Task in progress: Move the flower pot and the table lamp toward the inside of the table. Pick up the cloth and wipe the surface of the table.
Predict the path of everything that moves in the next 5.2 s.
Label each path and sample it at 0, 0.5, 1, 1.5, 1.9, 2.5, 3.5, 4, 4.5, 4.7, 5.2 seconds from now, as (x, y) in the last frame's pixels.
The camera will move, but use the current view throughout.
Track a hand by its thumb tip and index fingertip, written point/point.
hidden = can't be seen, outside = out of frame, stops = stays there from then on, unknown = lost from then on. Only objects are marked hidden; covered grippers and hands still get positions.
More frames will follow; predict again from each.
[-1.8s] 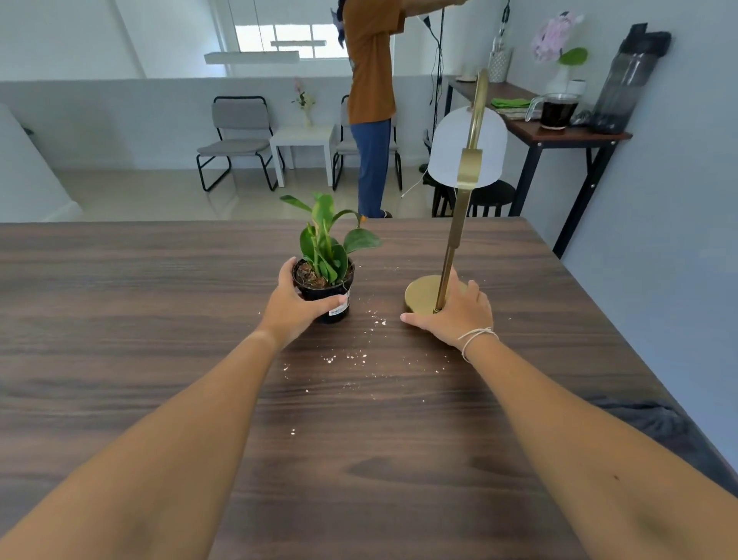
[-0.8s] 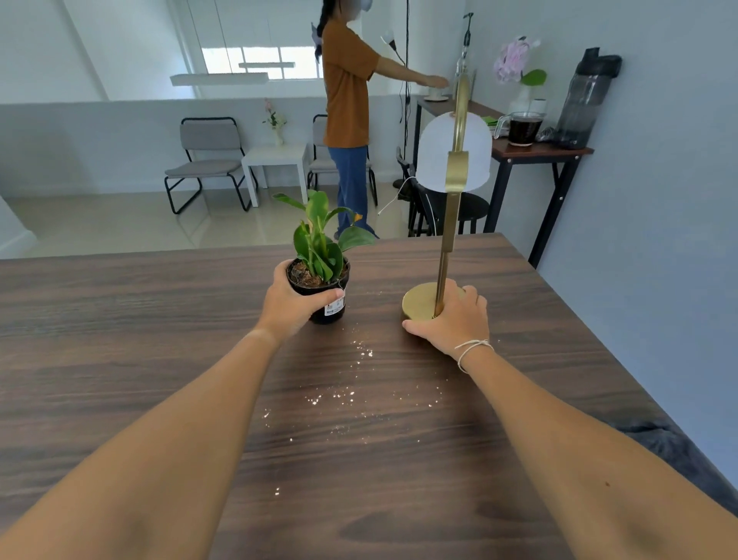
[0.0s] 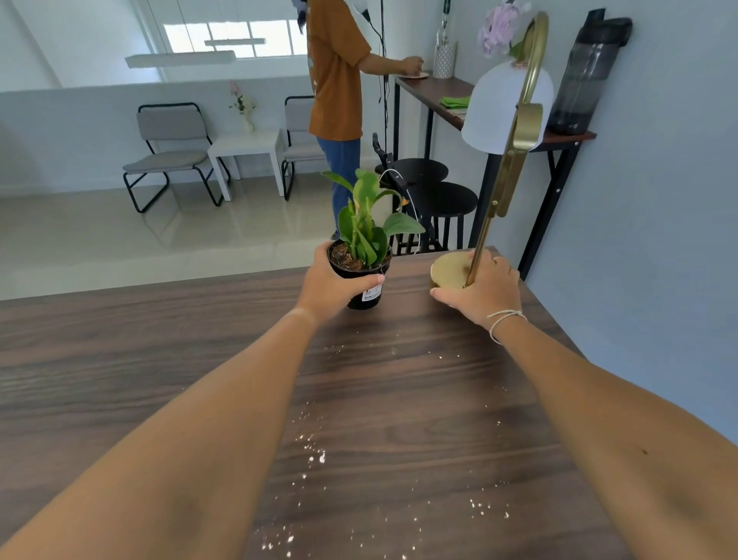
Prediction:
green plant in black pot: (361, 257) (387, 241) (407, 244) stops
dark gray cloth: outside outside outside outside outside outside outside outside (215, 509) (241, 440) (255, 358)
left hand: (381, 278)/(343, 243) (409, 258)/(372, 228) (428, 260)/(389, 231) (420, 267)/(368, 233) (421, 298)/(367, 256) (555, 481)/(532, 437) outside outside/(393, 519) (220, 390)/(272, 397) (224, 379)/(245, 353) (229, 322)/(234, 305)
right hand: (426, 290)/(467, 261) (441, 282)/(475, 254) (447, 282)/(480, 255) (444, 286)/(483, 246) (490, 324)/(525, 286) outside/(715, 530) outside (579, 515)/(597, 464) (293, 365)/(311, 330) (309, 364)/(319, 319) (332, 306)/(308, 279)

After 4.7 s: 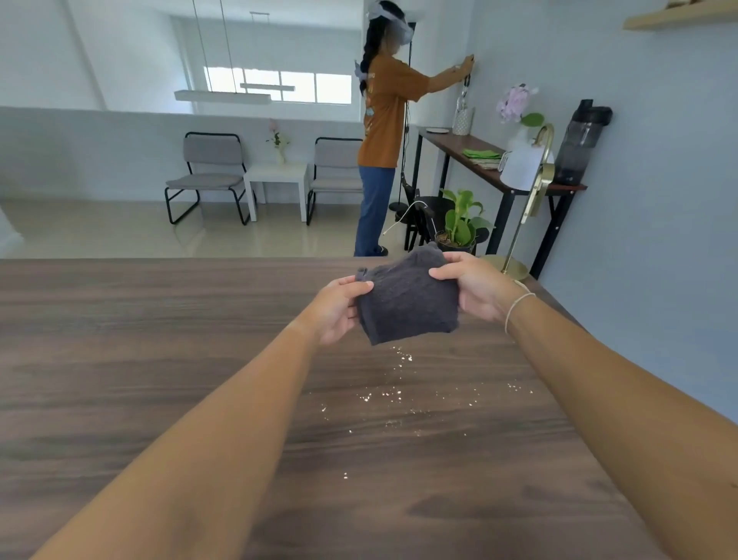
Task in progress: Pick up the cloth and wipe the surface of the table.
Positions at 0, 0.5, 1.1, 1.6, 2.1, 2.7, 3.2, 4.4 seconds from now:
dark gray cloth: (408, 298) (390, 279) (381, 324) (380, 318) (363, 326) (391, 305) (387, 317) (346, 423)
left hand: (373, 287)/(375, 281) (365, 263)/(371, 252) (335, 302)/(339, 305) (260, 331)/(257, 316) (254, 332)/(255, 315) (252, 332)/(255, 314) (246, 343)/(249, 323) (242, 352)/(247, 332)
right hand: (427, 279)/(425, 262) (425, 261)/(410, 244) (398, 295)/(391, 289) (358, 325)/(342, 305) (339, 324)/(324, 311) (364, 299)/(358, 284) (359, 312)/(351, 295) (296, 442)/(278, 411)

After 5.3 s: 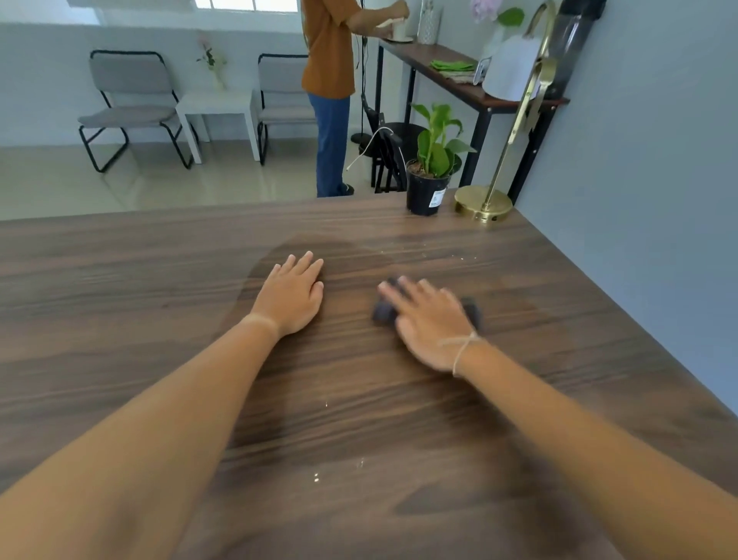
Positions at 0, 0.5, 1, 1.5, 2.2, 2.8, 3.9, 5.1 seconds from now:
dark gray cloth: (424, 308) (410, 258) (377, 247) (388, 253) (501, 248) (529, 305) (548, 459) (436, 374)
left hand: (319, 281)/(319, 257) (319, 275)/(317, 251) (316, 273)/(309, 248) (314, 272)/(310, 247) (311, 274)/(307, 251) (409, 273)/(401, 249) (381, 326)/(374, 296) (229, 406)/(239, 364)
right hand: (401, 312)/(386, 283) (389, 261)/(376, 242) (358, 253)/(342, 236) (371, 257)/(353, 240) (482, 242)/(476, 225) (508, 309)/(489, 283) (518, 492)/(478, 445) (404, 372)/(389, 338)

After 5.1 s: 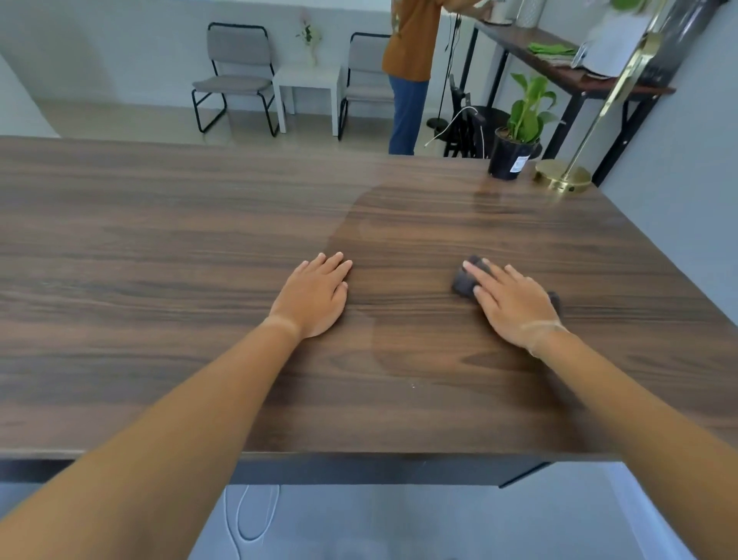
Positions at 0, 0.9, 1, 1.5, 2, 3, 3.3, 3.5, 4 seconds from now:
dark gray cloth: (502, 290) (582, 379) (598, 357) (715, 372) (710, 331) (579, 234) (627, 226) (553, 212) (421, 191)
left hand: (343, 280)/(349, 257) (369, 281)/(375, 258) (387, 288)/(393, 264) (474, 286)/(477, 263) (518, 260)/(512, 241) (460, 216)/(454, 201) (433, 194)/(428, 180) (422, 193)/(418, 179) (379, 190)/(373, 178)
right hand: (476, 282)/(465, 259) (549, 364)/(535, 329) (564, 343)/(561, 309) (685, 354)/(678, 323) (678, 321)/(661, 294) (556, 227)/(548, 208) (604, 213)/(601, 200) (532, 205)/(528, 191) (404, 185)/(401, 169)

